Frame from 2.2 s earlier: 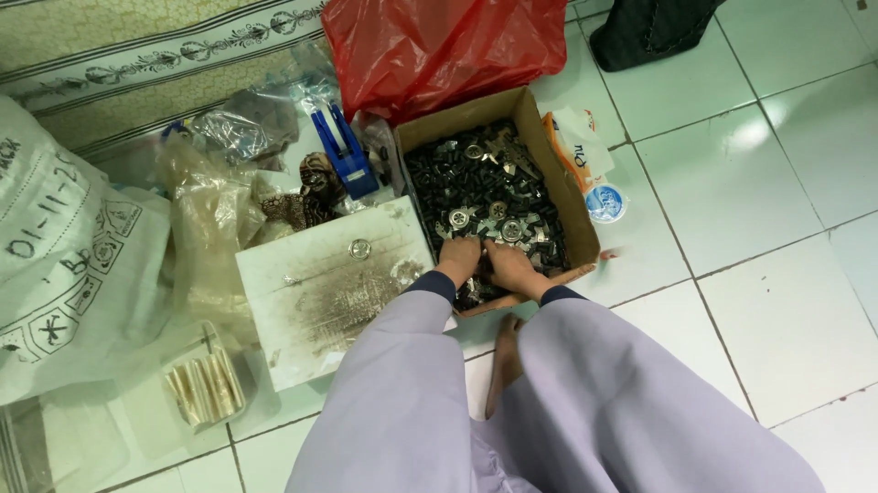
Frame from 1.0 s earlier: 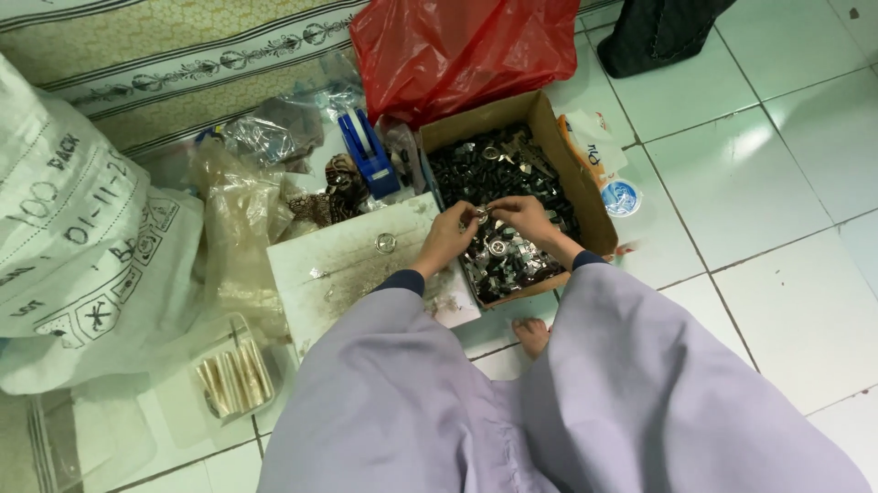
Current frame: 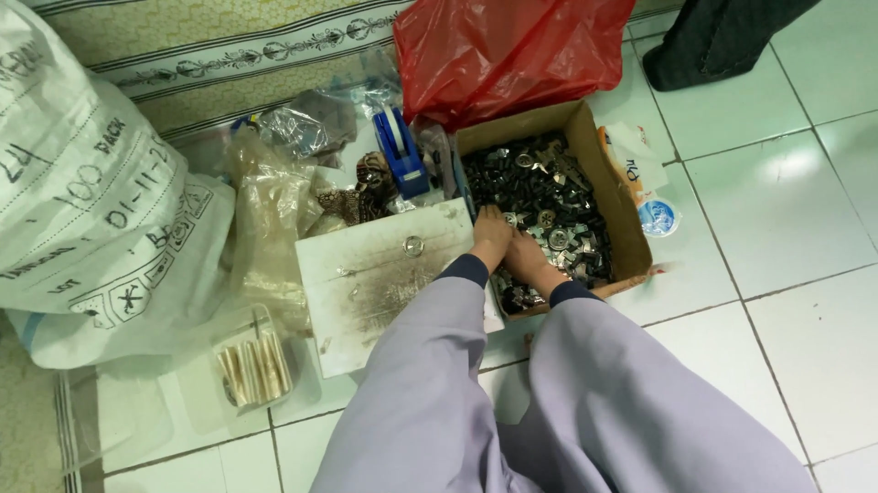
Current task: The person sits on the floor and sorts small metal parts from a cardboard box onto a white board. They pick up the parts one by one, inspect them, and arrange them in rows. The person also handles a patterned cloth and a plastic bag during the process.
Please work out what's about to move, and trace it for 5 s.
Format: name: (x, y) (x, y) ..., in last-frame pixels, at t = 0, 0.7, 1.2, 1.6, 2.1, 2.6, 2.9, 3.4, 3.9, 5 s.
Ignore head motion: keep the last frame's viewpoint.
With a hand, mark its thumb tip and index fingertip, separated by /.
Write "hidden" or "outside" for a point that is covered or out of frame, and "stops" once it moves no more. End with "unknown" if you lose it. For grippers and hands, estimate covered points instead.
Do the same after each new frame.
round silver metal disc: (493, 219) (491, 213) (381, 250) (377, 257) (395, 241) (404, 237) (405, 245) stops
round silver metal disc: hidden hidden hidden hidden hidden hidden hidden hidden (512, 192) (385, 262)
left hand: (501, 229)/(503, 218) (487, 212)/(486, 198) (383, 247)/(382, 238) (383, 254)/(370, 240) (416, 263)/(408, 237) (417, 247)/(408, 223) (459, 220)/(454, 194) (503, 233)/(506, 213) (517, 204)/(513, 193) (399, 277)/(394, 262)
right hand: (502, 251)/(500, 242) (499, 211)/(496, 195) (443, 253)/(432, 245) (423, 261)/(417, 244) (427, 259)/(420, 238) (435, 238)/(425, 219) (510, 187)/(517, 174) (520, 223)/(518, 213) (517, 196)/(513, 192) (426, 281)/(412, 249)

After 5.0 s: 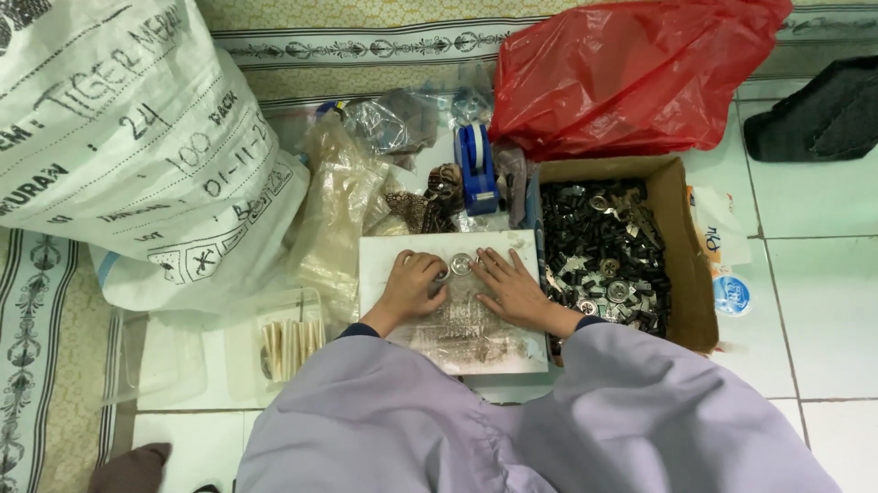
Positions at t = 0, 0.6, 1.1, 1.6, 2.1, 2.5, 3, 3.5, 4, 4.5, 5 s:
round silver metal disc: hidden hidden hidden hidden hidden (590, 268) (553, 259) (469, 284) (476, 280) (483, 276) (490, 273)
left hand: (447, 287)/(446, 271) (439, 276)/(444, 264) (559, 264)/(568, 228) (578, 271)/(594, 253) (575, 287)/(584, 271) (584, 293)/(582, 275) (553, 261)/(549, 258) (477, 296)/(476, 272) (469, 277)/(471, 253) (469, 281)/(469, 247) (488, 255)/(488, 222)
right hand: (473, 297)/(466, 263) (471, 298)/(467, 262) (574, 245)/(591, 214) (609, 300)/(607, 261) (593, 293)/(588, 281) (623, 276)/(617, 271) (559, 263)/(558, 252) (495, 279)/(491, 265) (495, 283)/(490, 261) (492, 279)/(484, 260) (514, 262)/(507, 239)

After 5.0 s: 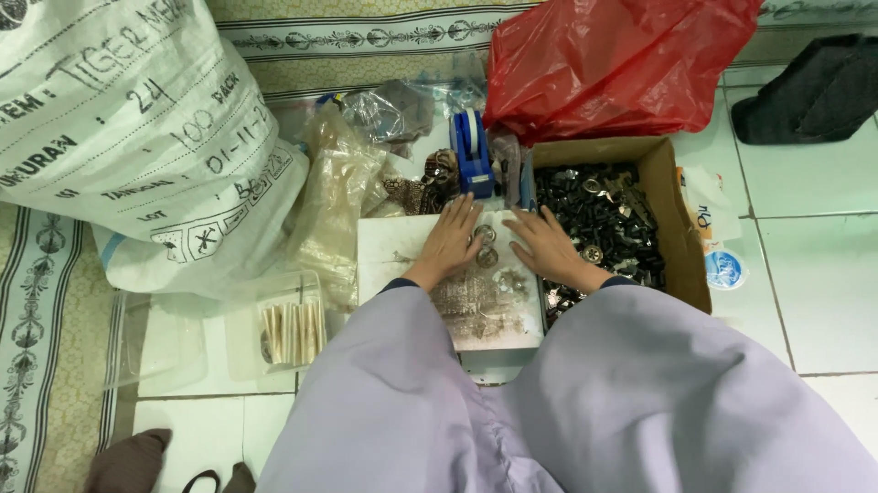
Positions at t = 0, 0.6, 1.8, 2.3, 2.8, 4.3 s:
round silver metal disc: hidden hidden (557, 201) (459, 250) (463, 253) (472, 246)
left hand: (483, 236)/(482, 204) (575, 276)/(580, 244) (553, 208)/(553, 198) (456, 258)/(456, 247) (456, 265)/(459, 251) (465, 251)/(475, 227)
right hand: (509, 242)/(501, 220) (594, 277)/(588, 244) (563, 207)/(565, 191) (484, 272)/(472, 250) (492, 264)/(479, 246) (489, 252)/(479, 232)

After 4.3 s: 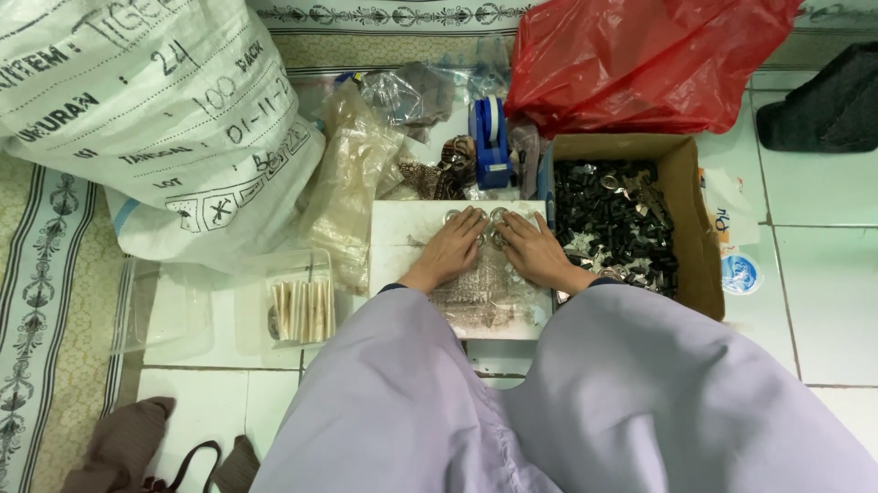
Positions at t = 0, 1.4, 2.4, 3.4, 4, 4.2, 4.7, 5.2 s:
round silver metal disc: hidden hidden (622, 213) (453, 248) hidden hidden hidden (453, 246)
left hand: (479, 243)/(491, 219) (595, 294)/(594, 269) (612, 215)/(611, 211) (450, 262)/(455, 246) (457, 244)/(459, 220) (457, 244)/(459, 221) (458, 236)/(464, 211) (605, 258)/(619, 232)
right hand: (503, 246)/(494, 224) (604, 300)/(599, 278) (626, 211)/(618, 206) (485, 279)/(477, 247) (486, 258)/(479, 228) (484, 256)/(478, 227) (523, 234)/(520, 204) (612, 267)/(628, 227)

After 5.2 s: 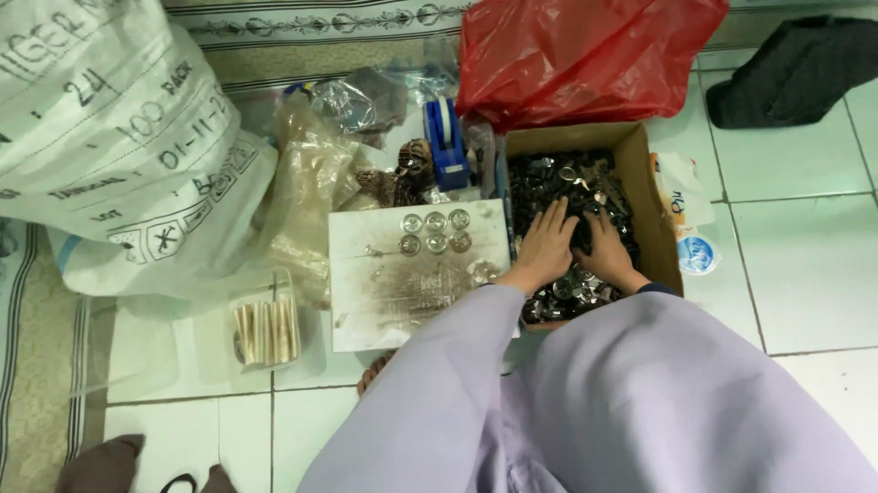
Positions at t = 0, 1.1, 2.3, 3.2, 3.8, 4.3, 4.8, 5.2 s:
round silver metal disc: hidden (581, 269) (518, 226) (462, 260) hidden hidden (457, 261) (457, 261)
left hand: (565, 245)/(576, 218) (557, 279)/(560, 271) (513, 223)/(519, 213) (459, 268)/(455, 240) (454, 261)/(448, 229) (491, 236)/(491, 206) (566, 267)/(564, 239) (549, 274)/(549, 258)
right hand: (574, 253)/(586, 213) (582, 276)/(588, 260) (521, 231)/(520, 216) (475, 267)/(467, 247) (475, 266)/(455, 239) (504, 241)/(498, 206) (568, 269)/(567, 237) (570, 283)/(567, 254)

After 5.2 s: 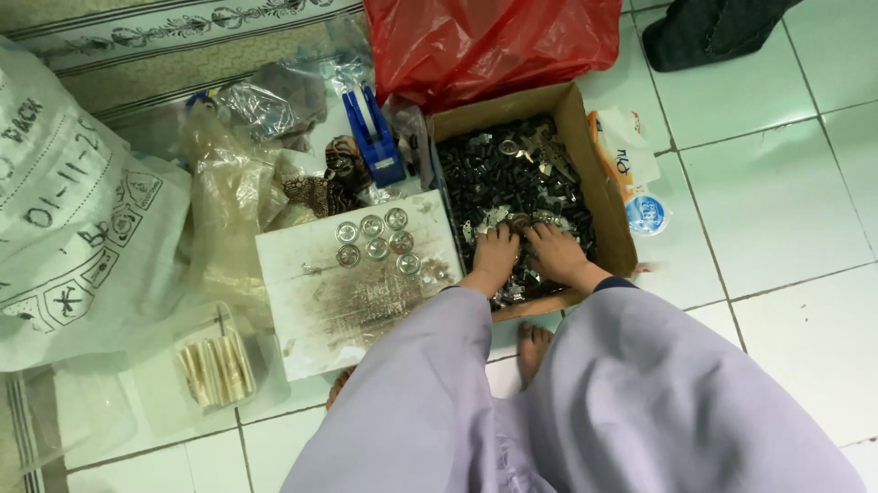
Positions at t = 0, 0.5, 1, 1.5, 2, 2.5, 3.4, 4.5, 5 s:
round silver metal disc: hidden hidden (523, 229) (545, 222) (521, 218) (415, 217) (369, 284) (376, 277) (376, 277)
left hand: (513, 253)/(511, 236) (514, 249)/(504, 232) (520, 225)/(517, 218) (514, 223)/(509, 217) (515, 218)/(511, 213) (422, 198)/(419, 195) (390, 260)/(386, 246) (404, 249)/(398, 210) (499, 231)/(509, 191)
right hand: (534, 260)/(527, 231) (518, 243)/(518, 224) (526, 226)/(527, 220) (548, 217)/(552, 213) (523, 214)/(527, 212) (436, 196)/(439, 191) (412, 254)/(398, 234) (414, 247)/(399, 214) (509, 221)/(516, 180)

